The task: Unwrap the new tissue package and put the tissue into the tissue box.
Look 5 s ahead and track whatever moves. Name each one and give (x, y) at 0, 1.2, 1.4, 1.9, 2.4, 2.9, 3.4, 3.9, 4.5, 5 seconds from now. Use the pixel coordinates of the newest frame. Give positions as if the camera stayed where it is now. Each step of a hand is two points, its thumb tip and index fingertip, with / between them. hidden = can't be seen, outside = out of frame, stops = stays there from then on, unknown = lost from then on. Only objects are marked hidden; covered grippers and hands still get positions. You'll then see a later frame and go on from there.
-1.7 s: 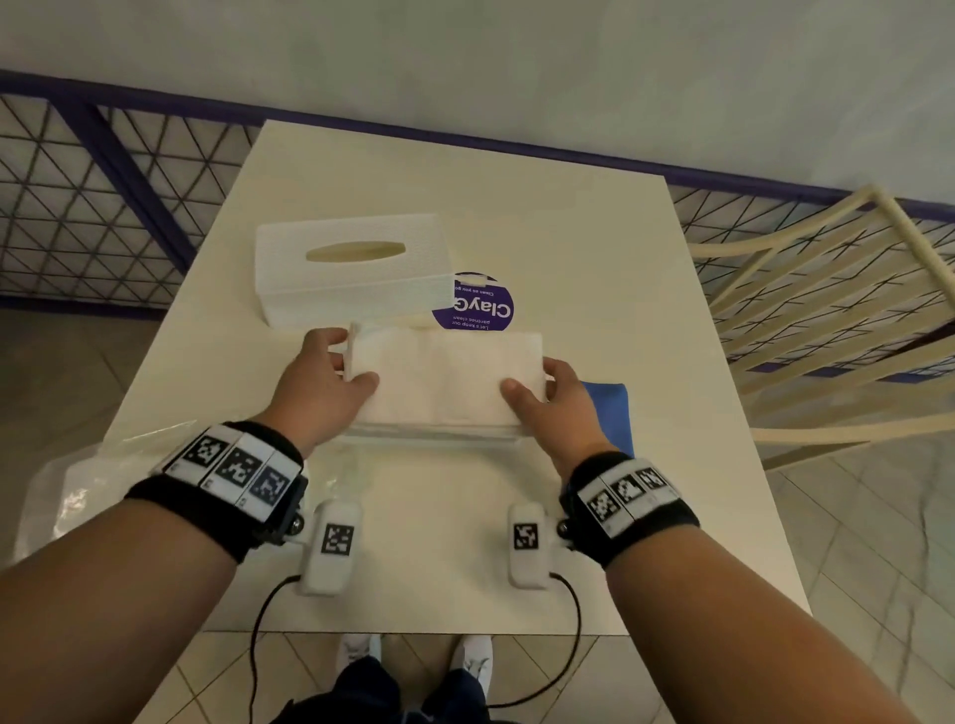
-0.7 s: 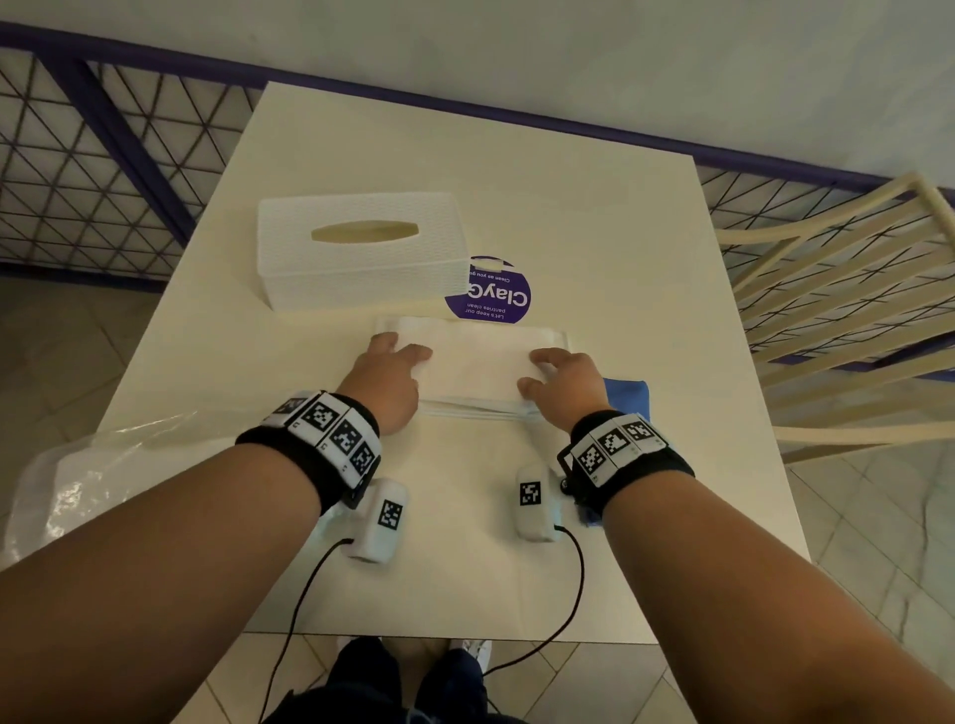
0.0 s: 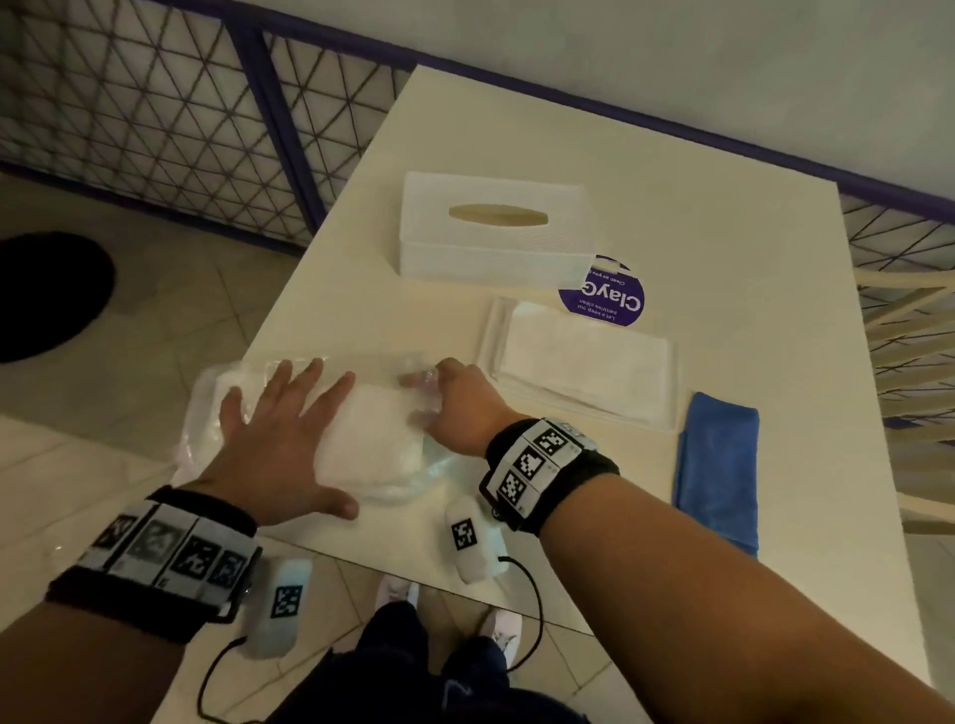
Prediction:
white tissue stack: (346, 430) (345, 421) (341, 428) (369, 422) (576, 417) (631, 434) (607, 460) (633, 368) (611, 347) (592, 350)
left hand: (368, 511)/(347, 367) (363, 517)/(328, 390) (367, 508)/(328, 388) (371, 511)/(334, 392) (389, 470)/(339, 401) (520, 420)/(509, 363) (496, 450)/(514, 408) (542, 341)/(508, 298) (535, 332)/(550, 292) (519, 357)/(551, 332)
right hand: (413, 415)/(413, 384) (422, 339)/(440, 369) (390, 397)/(422, 418) (430, 414)/(437, 407) (628, 403)/(627, 382) (667, 440)/(665, 411) (624, 493)/(641, 447) (681, 370)/(703, 356) (661, 348)/(673, 323) (622, 371)/(621, 344)

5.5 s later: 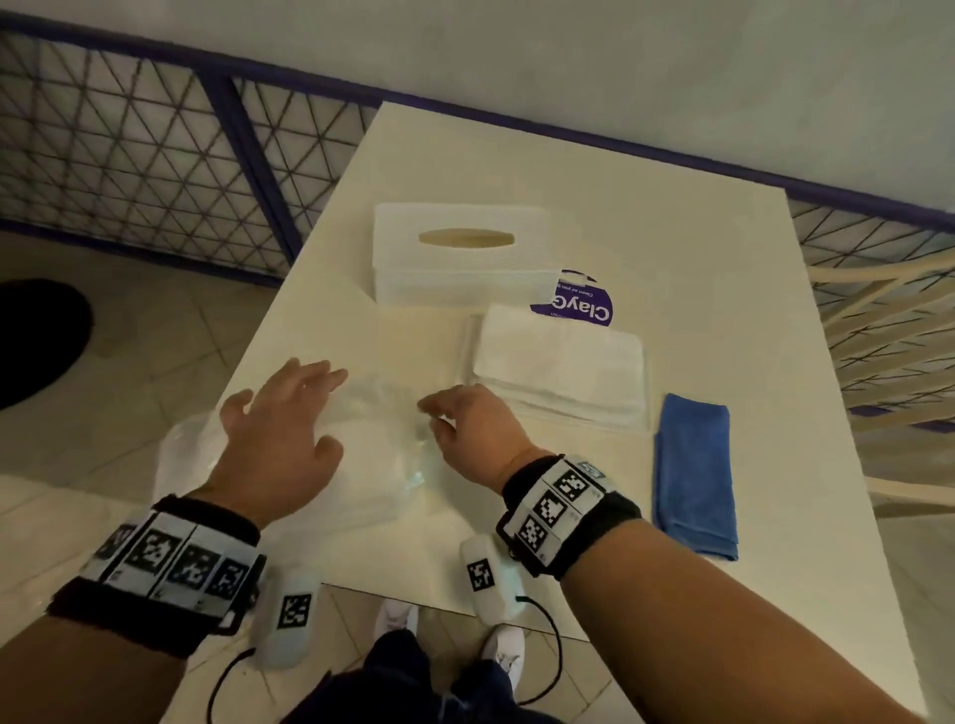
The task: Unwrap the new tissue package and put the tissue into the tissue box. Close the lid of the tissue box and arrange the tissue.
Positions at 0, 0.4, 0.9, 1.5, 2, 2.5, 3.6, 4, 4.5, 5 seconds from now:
white tissue stack: (336, 463) (336, 463) (267, 458) (389, 433) (520, 413) (573, 418) (570, 348) stops
clear plastic tissue wrapper: (306, 460) (252, 466) (262, 460) (337, 450) (309, 453) (282, 421) (282, 421) (282, 421) (324, 441) (362, 371)
left hand: (326, 436)/(343, 367) (294, 470)/(281, 419) (301, 473)/(284, 419) (379, 504)/(352, 414) (377, 426)/(353, 365) (492, 403)/(487, 383) (504, 335)/(487, 294) (319, 382)/(336, 344) (289, 400)/(282, 409) (337, 376)/(319, 358)
right hand: (439, 418)/(417, 402) (368, 444)/(376, 401) (355, 423)/(365, 413) (477, 383)/(479, 372) (598, 349)/(591, 344) (650, 419)/(656, 415) (649, 353)/(671, 334) (567, 415)/(555, 402) (385, 508)/(420, 511) (413, 376)/(429, 370)

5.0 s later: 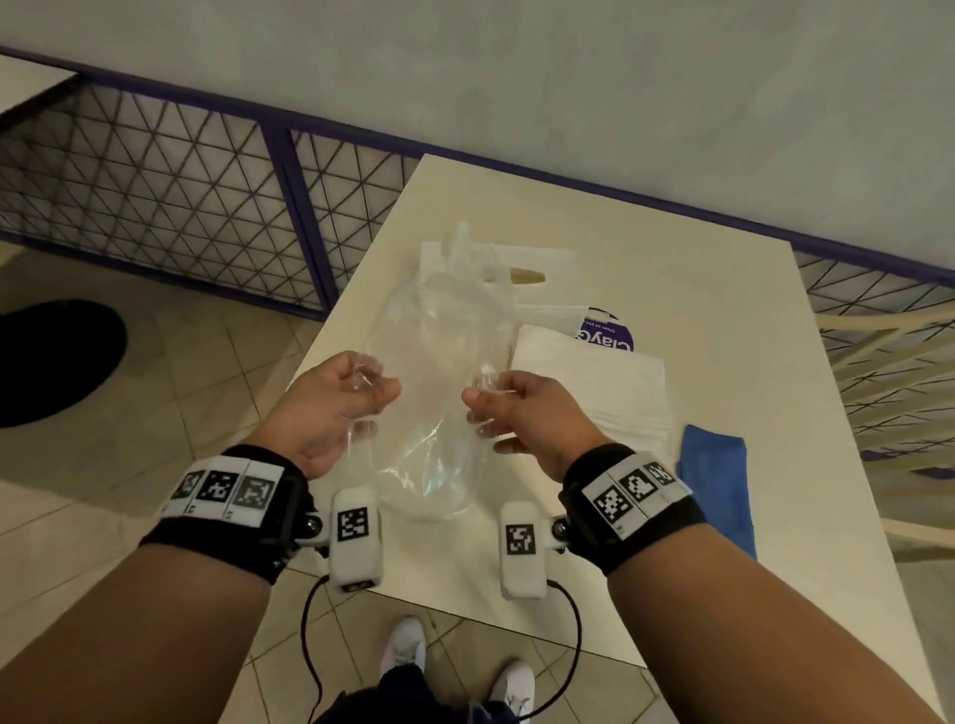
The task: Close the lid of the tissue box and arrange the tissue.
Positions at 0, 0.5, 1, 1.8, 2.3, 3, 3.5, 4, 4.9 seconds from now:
clear plastic tissue wrapper: (436, 381) (522, 398) (569, 467) (572, 456) (583, 458) hidden hidden hidden (741, 347)
left hand: (401, 389)/(384, 372) (455, 395)/(471, 386) (486, 421)/(494, 421) (517, 442)/(527, 418) (510, 456)/(509, 403) unknown
right hand: (465, 392)/(475, 389) (557, 419)/(565, 392) (612, 439)/(613, 430) (596, 468)/(596, 431) (606, 496)/(598, 412) unknown

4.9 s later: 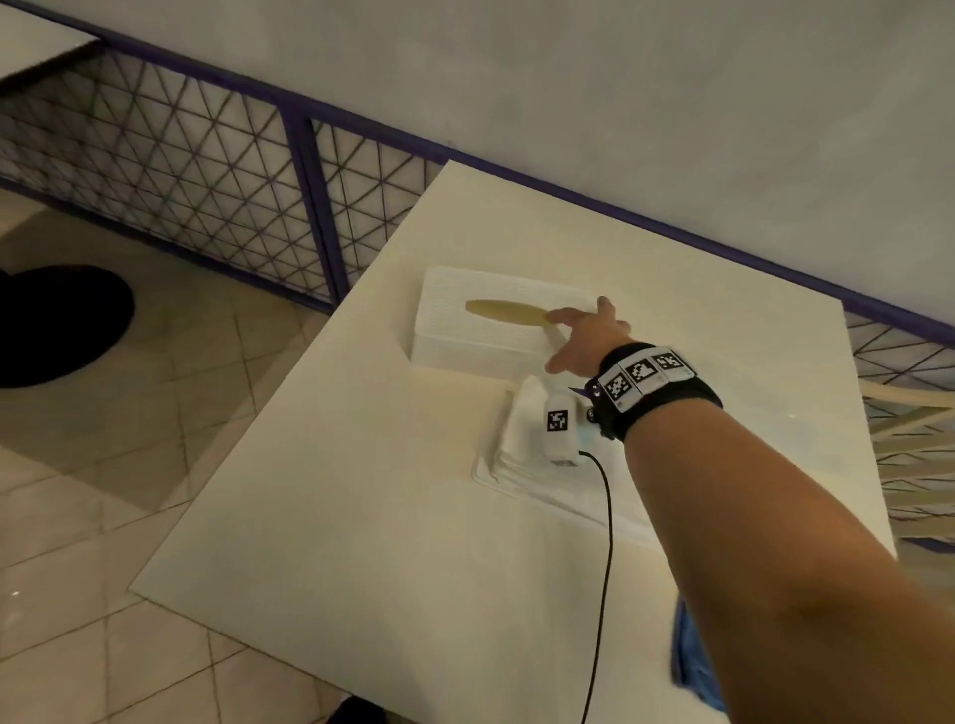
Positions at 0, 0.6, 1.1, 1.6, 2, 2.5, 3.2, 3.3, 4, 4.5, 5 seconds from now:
white slotted tissue box lid: hidden hidden (612, 439) (594, 460) (599, 462) (604, 459) (605, 461) (605, 460) (585, 475) stops

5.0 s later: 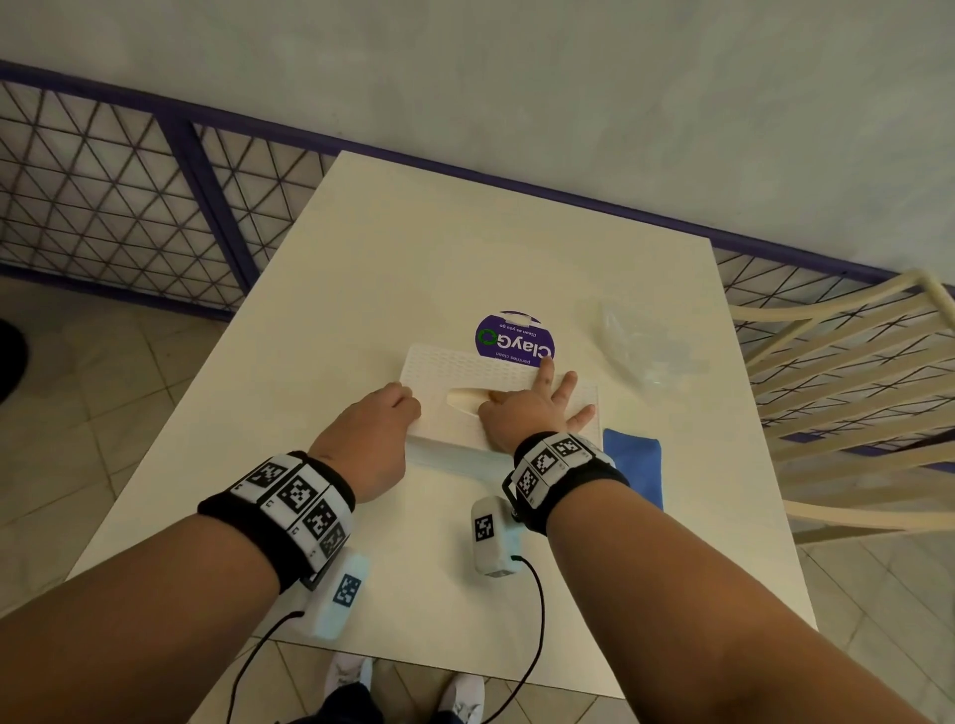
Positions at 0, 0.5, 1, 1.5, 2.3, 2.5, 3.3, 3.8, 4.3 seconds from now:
left hand: (391, 439)/(418, 410) (399, 439)/(421, 403) (401, 439)/(421, 407) (399, 439)/(421, 403) (401, 438)/(422, 401) (405, 440)/(422, 402) (414, 449)/(430, 411) (413, 446)/(431, 405) (399, 488)/(430, 442)
right hand: (490, 410)/(491, 404) (495, 411)/(495, 384) (490, 412)/(499, 390) (498, 405)/(506, 384) (506, 405)/(499, 389) (497, 399)/(501, 403) (544, 392)/(529, 390) (542, 400)/(537, 396) (571, 467)/(576, 438)

